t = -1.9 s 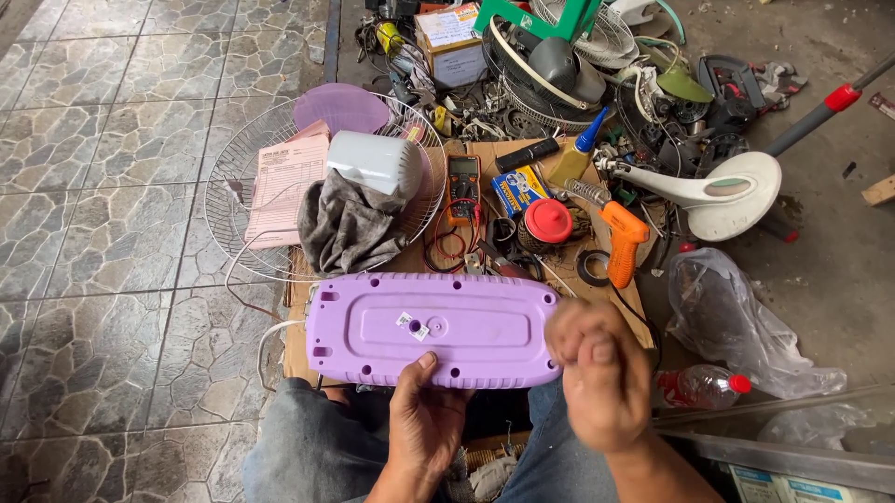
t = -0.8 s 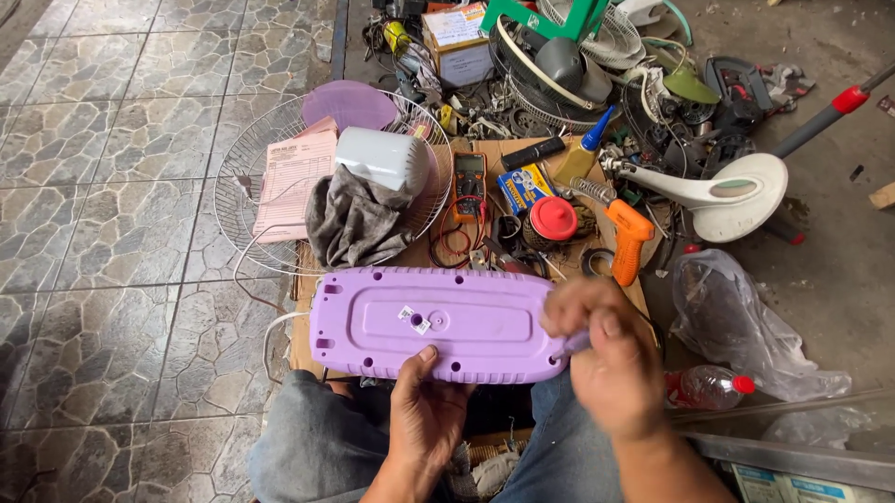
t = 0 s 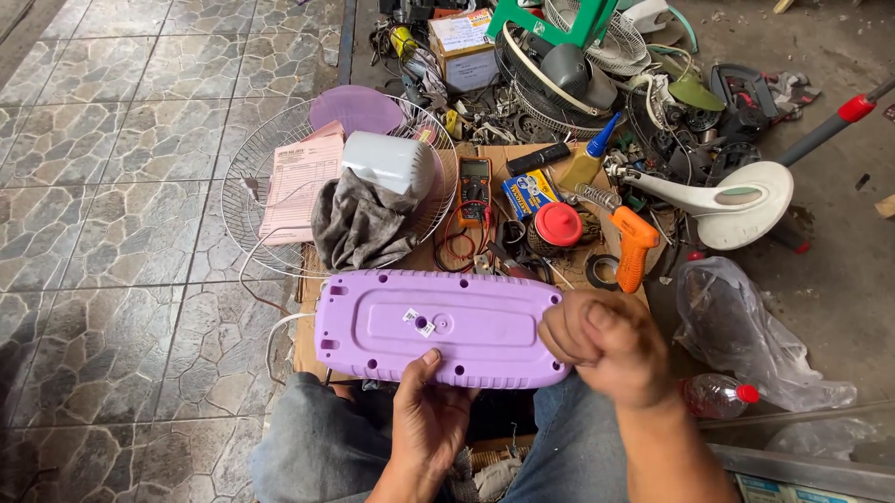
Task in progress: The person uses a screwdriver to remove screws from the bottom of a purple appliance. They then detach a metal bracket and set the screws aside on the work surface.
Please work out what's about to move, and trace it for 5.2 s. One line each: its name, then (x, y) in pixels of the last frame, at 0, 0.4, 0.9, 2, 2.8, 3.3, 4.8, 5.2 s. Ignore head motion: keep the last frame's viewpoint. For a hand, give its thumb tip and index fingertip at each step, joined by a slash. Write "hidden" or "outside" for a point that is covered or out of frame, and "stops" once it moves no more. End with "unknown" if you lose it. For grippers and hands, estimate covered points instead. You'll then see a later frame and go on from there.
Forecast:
purple plastic fan base: (442, 328) (442, 328) (443, 327) (436, 321) (424, 305) (452, 326) (464, 344) (463, 345)
left hand: (436, 353)/(433, 345) (437, 353)/(434, 342) (437, 354)/(433, 340) (428, 343)/(427, 330) (401, 318)/(414, 323) (454, 358)/(454, 345) (474, 387)/(474, 361) (475, 386)/(477, 363)
right hand: (603, 324)/(602, 365) (607, 366)/(605, 396) (604, 374)/(597, 401) (629, 349)/(601, 363) (475, 413)/(482, 416) (496, 445)/(504, 441) (474, 355)/(464, 322) (491, 354)/(486, 342)

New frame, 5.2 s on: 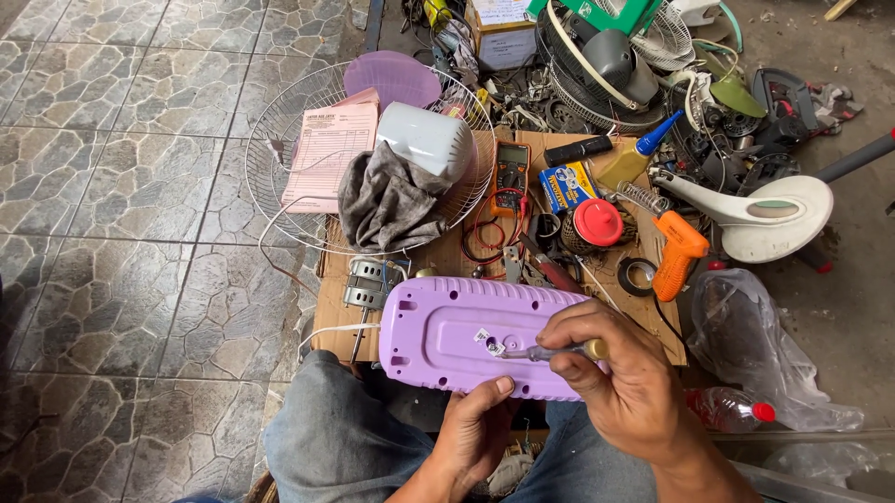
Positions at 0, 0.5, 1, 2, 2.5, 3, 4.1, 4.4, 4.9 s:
small screwdriver with clear handle and yellow cap: (554, 352) (540, 343) (540, 340) (533, 347) hidden hidden (510, 345) hidden hidden
left hand: (511, 382)/(511, 358) (510, 381)/(511, 351) (511, 381)/(513, 362) (510, 381)/(511, 355) (510, 386)/(503, 371) (510, 384)/(499, 373) (510, 383)/(506, 371) (510, 383)/(500, 370) (509, 382)/(506, 363)
right hand: (566, 361)/(552, 345) (548, 350)/(538, 335) (549, 348)/(539, 333) (524, 362)/(517, 340) (504, 378)/(497, 359) (521, 374)/(498, 348) (508, 378)/(525, 371) (520, 378)/(516, 371) (520, 373)/(522, 368)

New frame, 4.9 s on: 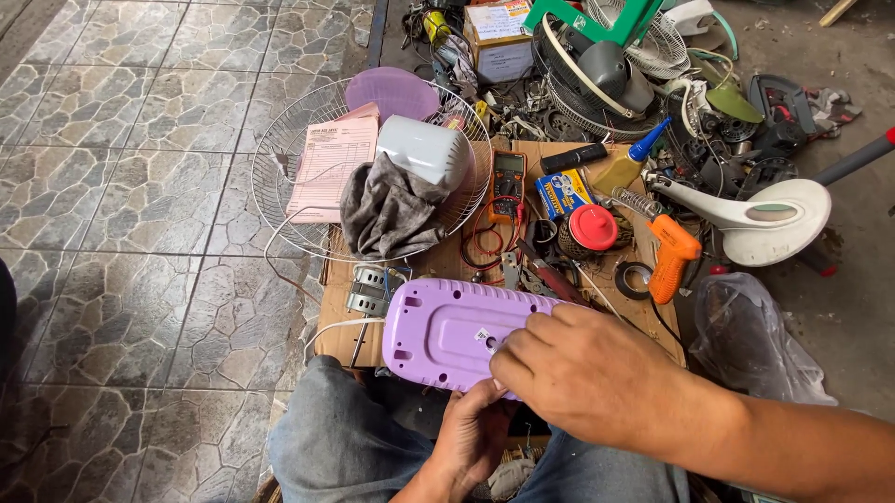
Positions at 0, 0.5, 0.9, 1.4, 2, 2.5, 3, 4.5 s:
left hand: (507, 382)/(505, 364) (508, 379)/(504, 363) (508, 383)/(503, 364) (507, 385)/(501, 383) (502, 378)/(498, 340) (508, 383)/(505, 356) (504, 382)/(501, 359) (509, 387)/(504, 363)
right hand: (514, 369)/(517, 365) (514, 368)/(519, 362) (514, 370)/(513, 361) (509, 374)/(497, 404) (500, 355)/(494, 346) (520, 353)/(531, 346) (510, 357)/(523, 345) (515, 378)/(516, 366)

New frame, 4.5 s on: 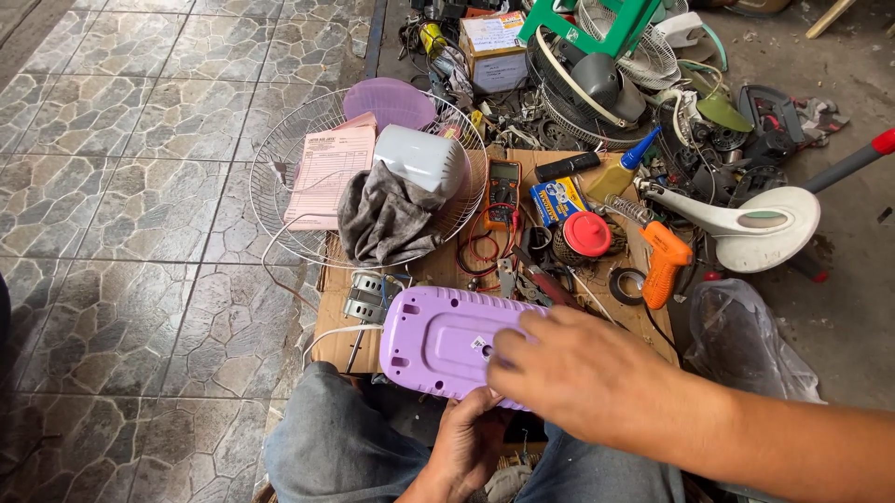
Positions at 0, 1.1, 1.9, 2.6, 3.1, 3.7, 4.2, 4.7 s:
purple plastic fan base: (498, 349) (502, 349) (499, 354) (501, 357) (504, 356) (503, 371) stops
small screwdriver with clear handle and yellow cap: hidden hidden (525, 334) (514, 266) (507, 261) (507, 245) (500, 259) (493, 271)
right hand: (511, 380)/(512, 368) (506, 378)/(497, 352) (555, 360)/(529, 337) (522, 272)/(505, 261) (516, 267)/(499, 255) (530, 265)/(499, 250) (519, 266)/(491, 250) (490, 279)/(511, 270)

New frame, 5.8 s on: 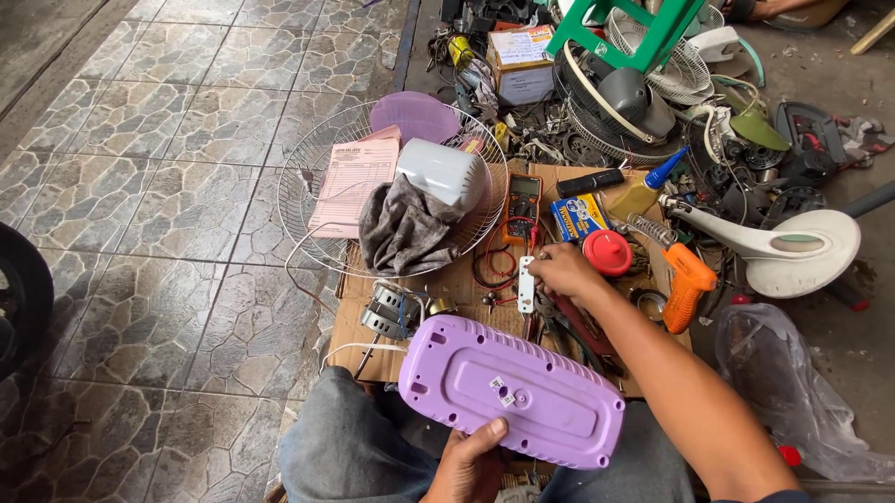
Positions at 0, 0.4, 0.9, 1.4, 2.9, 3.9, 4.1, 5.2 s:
purple plastic fan base: (512, 391) (511, 371) (507, 376) (509, 382) (487, 401) stops
small screwdriver with clear handle and yellow cap: (546, 279) (572, 272) (484, 358) (533, 332) hidden hidden hidden hidden
flat gray metal bracket: (526, 284) (507, 276) (405, 353) (421, 343) (395, 346) stops
left hand: (500, 421)/(499, 391) (480, 386)/(473, 370) (476, 387)/(464, 371) (463, 387)/(450, 380) (388, 378)/(388, 345) (399, 376)/(397, 351) (396, 365)/(401, 357) (404, 365)/(399, 344)
right hand: (532, 270)/(534, 268) (532, 272)/(534, 269) (456, 351)/(441, 327) (495, 364)/(521, 313) (425, 311)/(422, 316) (426, 312)/(425, 313) stops

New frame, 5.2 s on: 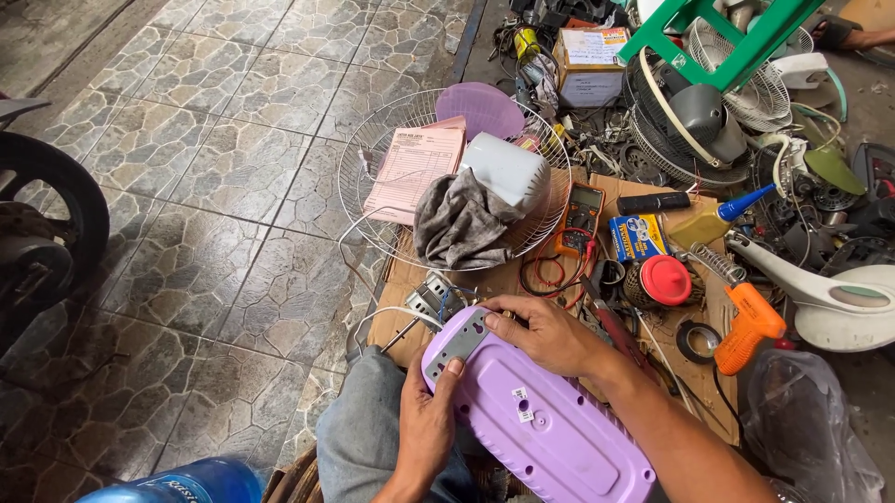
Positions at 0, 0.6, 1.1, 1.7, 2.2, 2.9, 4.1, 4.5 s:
purple plastic fan base: (536, 412) (535, 414) (513, 415) (511, 415) (513, 416) (541, 405) stops
small screwdriver with clear handle and yellow cap: hidden hidden (562, 310) hidden hidden (578, 282) (506, 328) (500, 324)
flat gray metal bracket: (457, 348) (457, 344) (428, 347) (424, 352) (427, 353) (463, 343) stops
left hand: (455, 363)/(447, 340) (451, 362)/(447, 344) (425, 368)/(420, 354) (423, 370)/(414, 349) (424, 371)/(419, 353) (461, 359)/(457, 343) (470, 359)/(465, 346) (469, 360)/(462, 341)
right hand: (487, 321)/(476, 310) (511, 301)/(494, 287) (569, 321)/(564, 313) (552, 316)/(542, 295) (544, 302)/(539, 284) (550, 298)/(547, 278) (506, 330)/(487, 315) (504, 323)/(503, 321)

